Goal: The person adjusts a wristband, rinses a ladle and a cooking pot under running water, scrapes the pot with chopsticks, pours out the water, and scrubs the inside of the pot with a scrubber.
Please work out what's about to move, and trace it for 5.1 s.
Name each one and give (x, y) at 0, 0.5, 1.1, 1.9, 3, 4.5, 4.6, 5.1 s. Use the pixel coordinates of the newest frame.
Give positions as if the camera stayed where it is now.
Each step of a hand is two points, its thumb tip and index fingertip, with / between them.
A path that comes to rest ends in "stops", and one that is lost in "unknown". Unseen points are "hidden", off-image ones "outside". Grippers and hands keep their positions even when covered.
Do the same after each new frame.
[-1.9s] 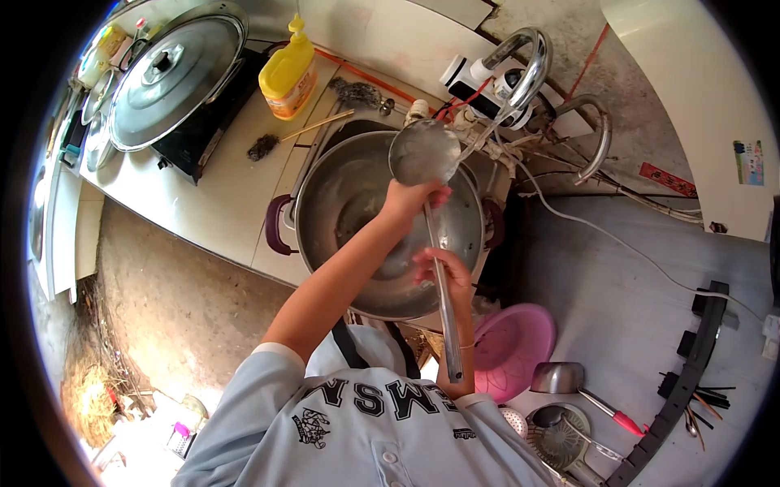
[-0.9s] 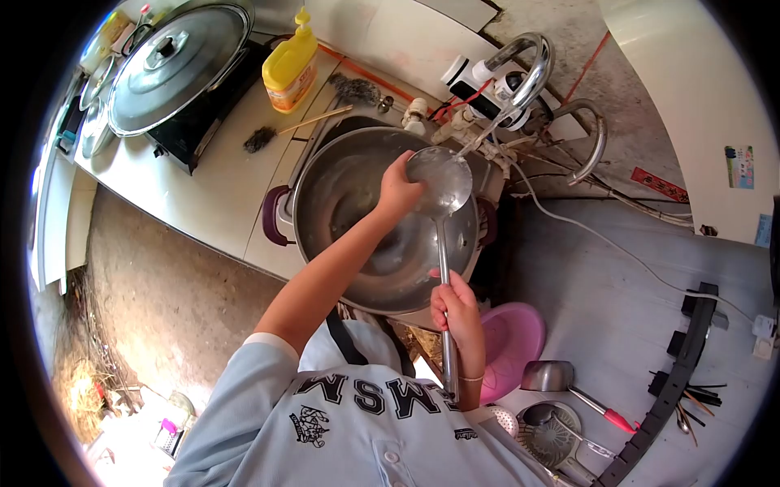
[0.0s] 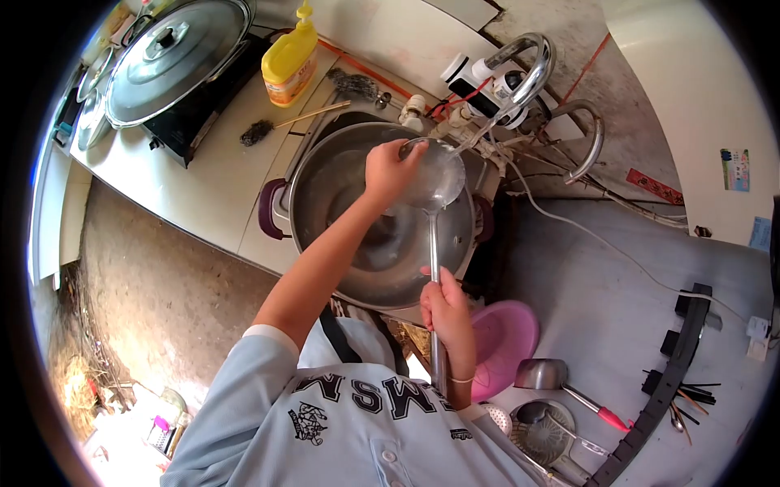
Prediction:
steel ladle with blue handle: (434, 231) (431, 232) (434, 234) (458, 226) (434, 219) (441, 209) (450, 202) (372, 171)
left hand: (419, 152)/(411, 147) (430, 154)/(424, 129) (442, 156)/(436, 151) (429, 156)/(441, 158) (443, 133)/(440, 136) (416, 122)/(429, 134) (412, 115)/(429, 118) (349, 167)/(287, 138)
right hand: (429, 283)/(421, 271) (426, 283)/(418, 271) (433, 287)/(424, 276) (450, 277)/(457, 260) (453, 270)/(455, 242) (449, 263)/(456, 239) (450, 258)/(460, 235) (401, 248)/(399, 223)

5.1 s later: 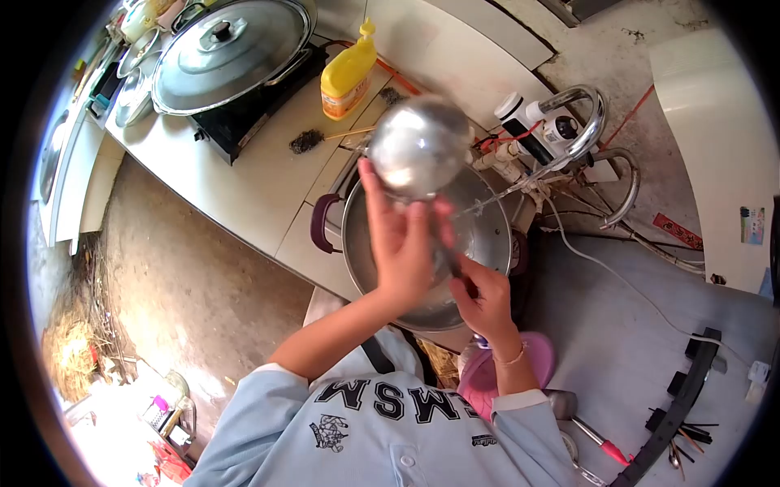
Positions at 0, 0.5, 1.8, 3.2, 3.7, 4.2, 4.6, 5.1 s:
steel ladle with blue handle: (429, 201) (243, 193) (308, 168) (346, 168) stops
left hand: (422, 202)/(362, 163) (214, 207)/(208, 172) (299, 168)/(301, 149) (420, 267)/(440, 252) (431, 249)/(445, 242) (432, 247)/(446, 239) (411, 284)/(431, 285) (438, 243)/(459, 229)
right hand: (454, 279)/(455, 256) (574, 151)/(583, 143) (517, 241)/(521, 231) (525, 246)/(528, 240) stops

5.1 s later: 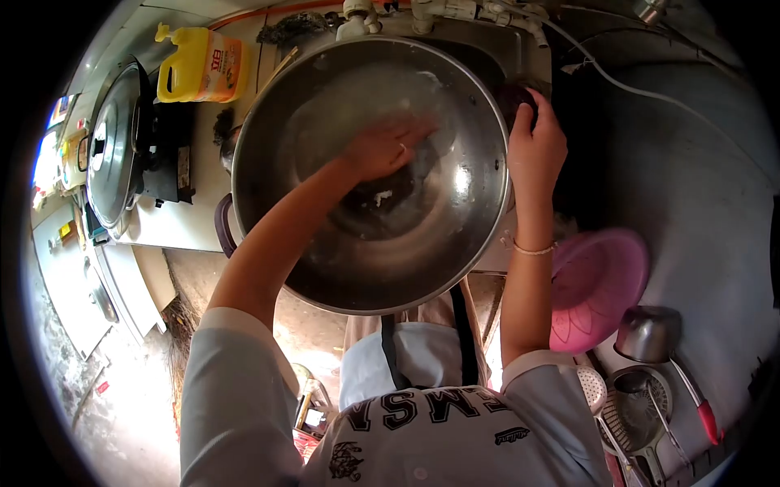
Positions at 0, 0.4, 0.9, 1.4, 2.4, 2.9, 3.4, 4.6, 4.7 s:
left hand: (408, 156)/(428, 123) (425, 211)/(460, 191) (418, 266)/(447, 238) (411, 125)/(411, 85) (333, 106)/(340, 77) (326, 99)/(329, 78) (427, 216)/(443, 200) (206, 141)/(213, 144) (209, 134)/(213, 131)

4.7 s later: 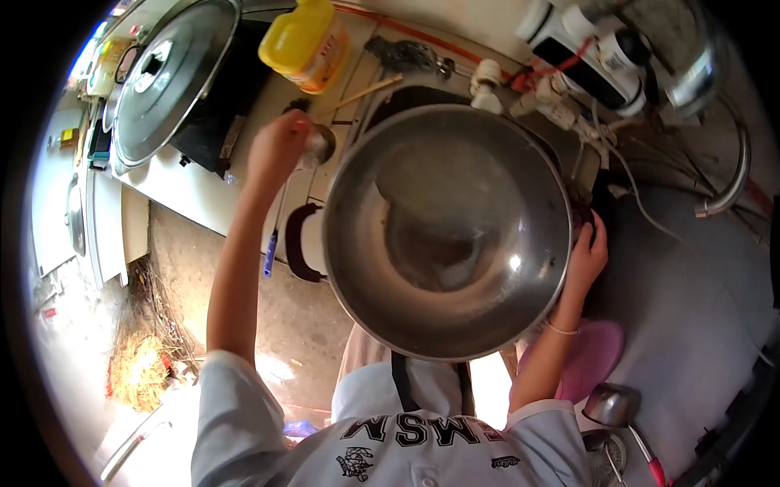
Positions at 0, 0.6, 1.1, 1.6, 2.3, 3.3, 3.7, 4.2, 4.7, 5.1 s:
pair of wooden chopsticks: (362, 94) (391, 76) (455, 227) (493, 213) (443, 180) (433, 171) (441, 229) (443, 228) (450, 235) (469, 210)
left hand: (307, 125)/(309, 124) (352, 104)/(352, 99) (425, 253)/(443, 268) (434, 259)/(443, 272) (325, 220)/(331, 215) (329, 218)/(331, 216) stops
right hand: (590, 224)/(593, 211) (582, 244)/(592, 225) (468, 176)/(437, 174) (494, 188)/(469, 204) (426, 176)/(426, 177) (407, 176)/(408, 177) (399, 247)/(398, 244) (399, 237)/(401, 237) (409, 252)/(411, 254) (427, 220)/(425, 222)

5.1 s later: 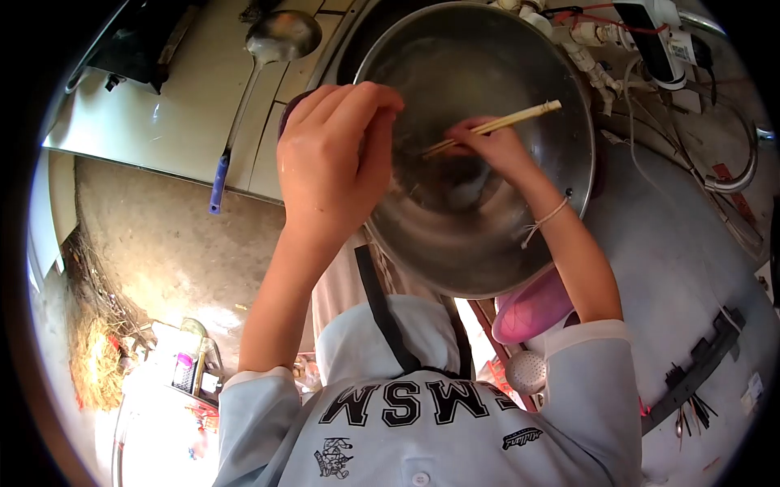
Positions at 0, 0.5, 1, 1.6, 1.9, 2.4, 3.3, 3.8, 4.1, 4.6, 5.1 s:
pair of wooden chopsticks: (492, 127) (490, 133) (486, 137) (479, 141) (478, 145) (474, 131) (446, 150) (426, 149) (424, 130) (495, 139) (522, 116)
right hand: (451, 131)/(446, 132) (451, 140)/(446, 142) (442, 151)/(438, 151) (443, 158)/(441, 156) (445, 167)/(447, 170) (441, 152)/(441, 152) (438, 184)/(434, 180) (439, 189)/(437, 185) (425, 184)/(420, 181) (469, 174)/(470, 171) (491, 141)/(492, 141)

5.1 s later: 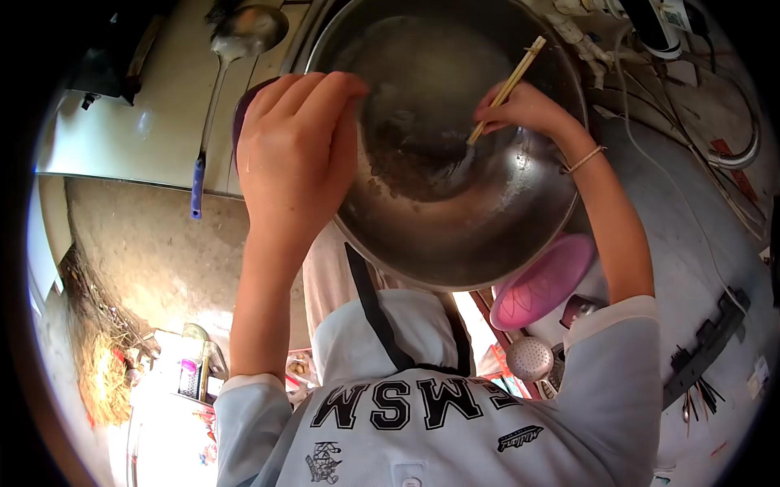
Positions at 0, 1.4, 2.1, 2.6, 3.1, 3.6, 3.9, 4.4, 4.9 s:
pair of wooden chopsticks: (506, 91) (517, 125) (531, 135) (518, 125) (497, 136) (493, 138) (509, 122) (484, 116) (470, 124)
right hand: (473, 119)/(475, 120) (481, 143)/(480, 142) (491, 146)/(492, 148) (474, 133)/(472, 135) (453, 161)/(451, 161) (452, 153)/(451, 155) (463, 153)/(461, 153) (447, 145)/(444, 146) (444, 138)/(440, 140)

